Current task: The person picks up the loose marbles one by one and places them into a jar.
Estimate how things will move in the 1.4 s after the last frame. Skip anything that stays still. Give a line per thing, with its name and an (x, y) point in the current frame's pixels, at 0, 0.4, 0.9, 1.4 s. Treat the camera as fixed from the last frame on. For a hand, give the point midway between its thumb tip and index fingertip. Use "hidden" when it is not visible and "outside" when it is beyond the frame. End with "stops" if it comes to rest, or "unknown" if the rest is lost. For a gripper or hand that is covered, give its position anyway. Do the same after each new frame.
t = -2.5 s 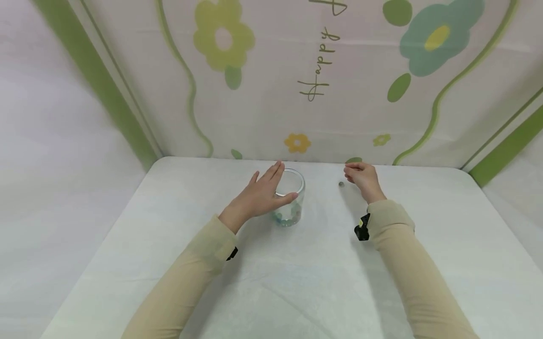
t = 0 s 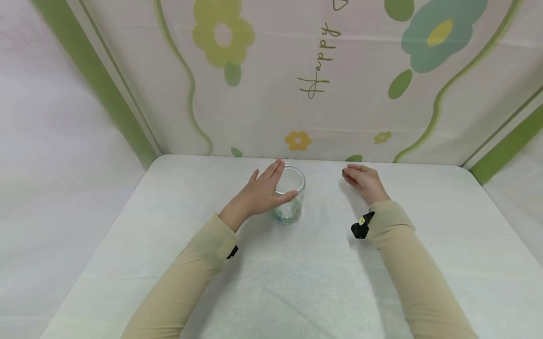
small blue-green glass marble: (344, 174) (338, 166) (320, 165) (305, 168)
right hand: (346, 167) (343, 158) (324, 156) (309, 159)

